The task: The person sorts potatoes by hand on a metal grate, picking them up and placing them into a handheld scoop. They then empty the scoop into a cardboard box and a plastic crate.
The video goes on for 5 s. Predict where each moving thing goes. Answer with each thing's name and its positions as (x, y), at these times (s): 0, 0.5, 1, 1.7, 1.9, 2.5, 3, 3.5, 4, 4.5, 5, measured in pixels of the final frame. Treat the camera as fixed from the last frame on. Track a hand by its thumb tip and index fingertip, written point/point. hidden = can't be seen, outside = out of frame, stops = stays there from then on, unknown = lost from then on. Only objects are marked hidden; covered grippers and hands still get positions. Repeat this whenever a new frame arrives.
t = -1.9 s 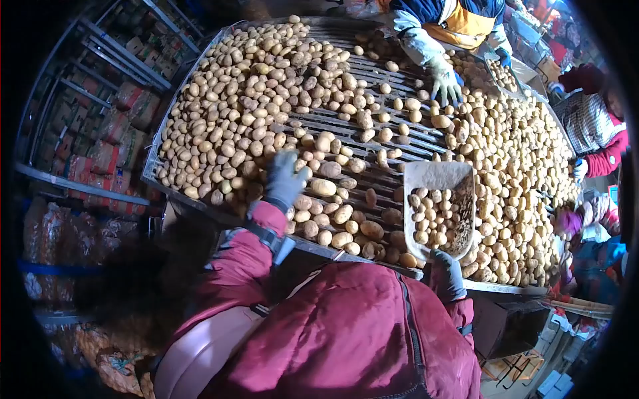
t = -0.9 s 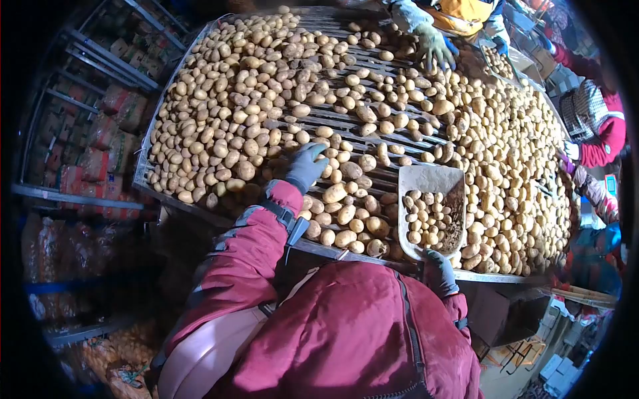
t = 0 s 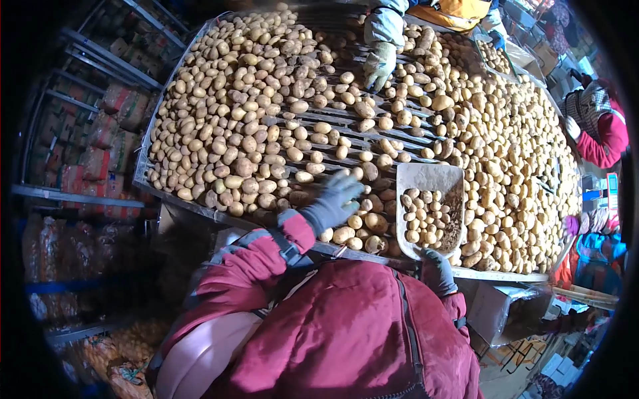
white plastic scoop: (430, 208) (430, 207) (430, 209) (440, 203) (431, 205) (421, 209) stops
handful of small potatoes: hidden hidden hidden hidden hidden hidden hidden hidden hidden (368, 136) (410, 171)
left hand: (353, 197)/(355, 182) (318, 176)/(308, 152) (311, 171)/(290, 148) (304, 157)/(301, 148) (298, 154)/(293, 139) (319, 155)/(320, 135) (325, 149)/(318, 140) (309, 133)/(318, 130) (370, 144)/(370, 135) (374, 142)/(372, 137) (404, 159)/(417, 149)
right hand: (425, 249)/(418, 247) (424, 247)/(417, 249) (421, 254)/(415, 255) (430, 250)/(422, 254) (426, 249)/(417, 248) (416, 253)/(409, 248) (413, 258)/(408, 255) (413, 259)/(411, 253) (412, 260)/(410, 260) (413, 258)/(412, 257) (418, 259)/(413, 252)

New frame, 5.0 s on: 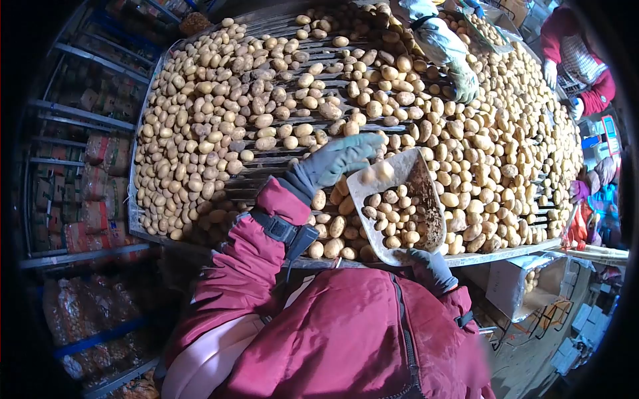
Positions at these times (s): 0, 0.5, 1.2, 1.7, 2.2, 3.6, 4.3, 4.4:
white plastic scoop: (398, 204) (404, 204) (398, 205) (428, 194) (416, 193) (396, 195) (405, 203) (404, 201)
left hand: (366, 162)/(380, 146) (358, 138)/(353, 137) (385, 134)/(387, 130) (351, 147)/(349, 134) (320, 107)/(323, 97) (312, 133)/(307, 112) (308, 121)/(300, 104) (253, 105)/(238, 98)
right hand: (409, 258)/(402, 252) (407, 269)/(406, 264) (403, 264)/(400, 263) (425, 245)/(419, 241) (414, 251)/(413, 252) (398, 239)/(390, 243) (405, 257)/(406, 256) (405, 255)/(405, 252)

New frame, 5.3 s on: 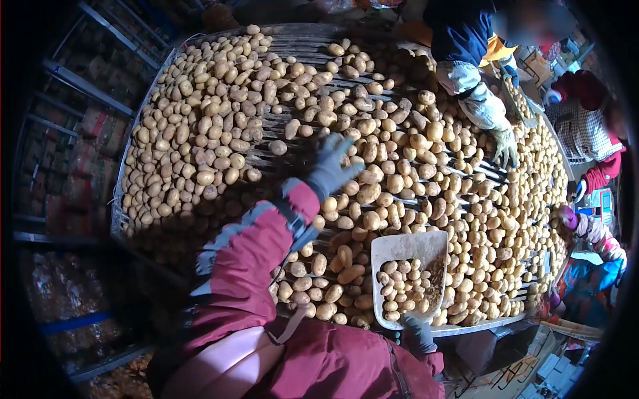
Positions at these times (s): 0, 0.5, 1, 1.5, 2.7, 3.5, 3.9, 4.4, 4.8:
white plastic scoop: (409, 277) (409, 280) (407, 278) (407, 277) (403, 277) (402, 272) (402, 272) (469, 283) (459, 288)
left hand: (360, 167)/(349, 144) (285, 111)/(283, 103) (313, 121)/(312, 112) (411, 181)/(417, 173) (373, 130)/(369, 126) (388, 144)/(378, 140) (351, 175)/(341, 152) (435, 244)/(435, 218) (387, 264)/(381, 246)
right hand: (402, 323)/(399, 322) (405, 319)/(403, 322) (402, 321)/(401, 324) (401, 323)/(401, 325) (400, 320)/(399, 321) (400, 323)/(399, 323) (400, 317)/(398, 321) (459, 322)/(453, 320) (451, 328)/(445, 319)

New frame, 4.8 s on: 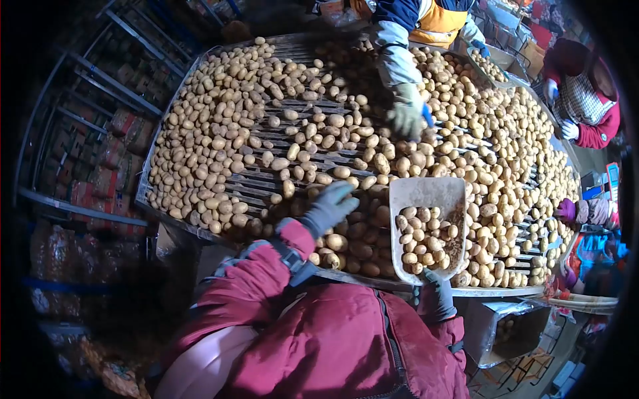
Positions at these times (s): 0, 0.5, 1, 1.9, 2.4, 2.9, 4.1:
white plastic scoop: (428, 227) (378, 232) (372, 241) (372, 246) (383, 240) (384, 227) (337, 222)
left hand: (354, 202)/(350, 188) (326, 168)/(318, 151) (309, 124)/(311, 119) (331, 127)/(328, 124) (293, 152)/(284, 138) (325, 214)/(316, 187) (229, 140)/(216, 131)
right hand: (424, 272)/(419, 264) (364, 273)/(362, 266) (350, 281)/(354, 269) (355, 290)/(359, 279) (373, 286)/(370, 284) (381, 273)/(376, 269) (319, 270)/(318, 262)

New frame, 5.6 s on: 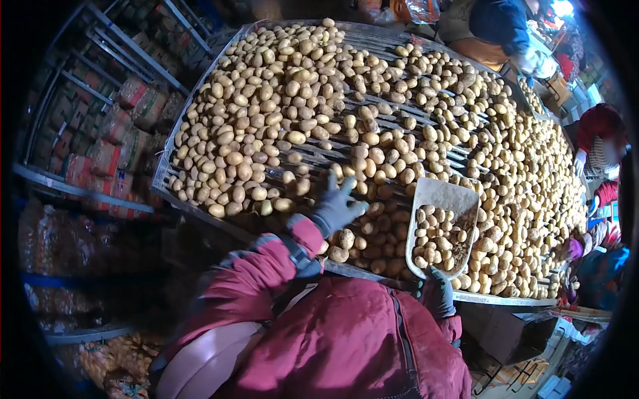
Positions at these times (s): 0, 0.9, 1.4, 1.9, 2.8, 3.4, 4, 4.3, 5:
white plastic scoop: (442, 228) (441, 229) (440, 229) (439, 228) (435, 226) (433, 225) (483, 253) (514, 320) (509, 370)
large oblong potato: hidden hidden hidden hidden hidden (375, 119) (446, 171) (503, 250) (523, 297)
left hand: (362, 204)/(350, 176) (331, 148)/(331, 143) (370, 149)/(364, 143) (370, 151)/(365, 145) (415, 169)/(411, 161) (377, 127)/(381, 111) (447, 172)/(455, 155) (498, 260)/(511, 240) (519, 308)/(521, 296)
right hand: (432, 269)/(424, 260) (427, 271)/(422, 269) (422, 271)/(418, 269) (424, 270)/(419, 271) (424, 271)/(420, 270) (421, 273)/(419, 275) (453, 296)/(452, 295) (490, 341)/(484, 337) (492, 377)/(488, 373)

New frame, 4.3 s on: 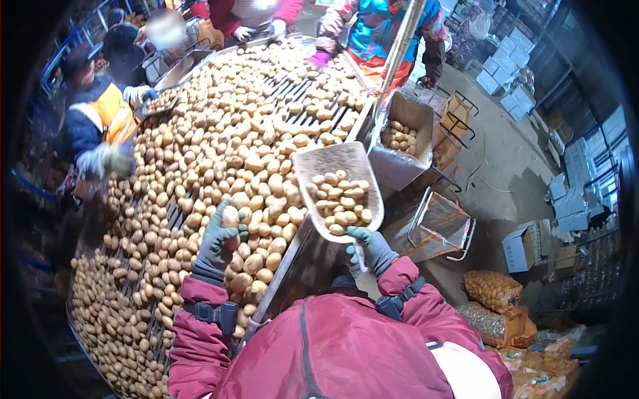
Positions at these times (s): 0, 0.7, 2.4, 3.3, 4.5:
white plastic scoop: (338, 190) (427, 171) (455, 101) (464, 103) (470, 199)
large oblong potato: (231, 218) (328, 163) (337, 161) (337, 161) (339, 174)
left hand: (236, 231)/(228, 202) (339, 169)/(328, 165) (351, 165)/(334, 162) (349, 166)/(335, 161) (345, 158)/(345, 163)
right hand: (351, 226)/(347, 232) (425, 199)/(419, 203) (449, 115)/(447, 111) (456, 121)/(458, 124) (466, 226)/(459, 225)

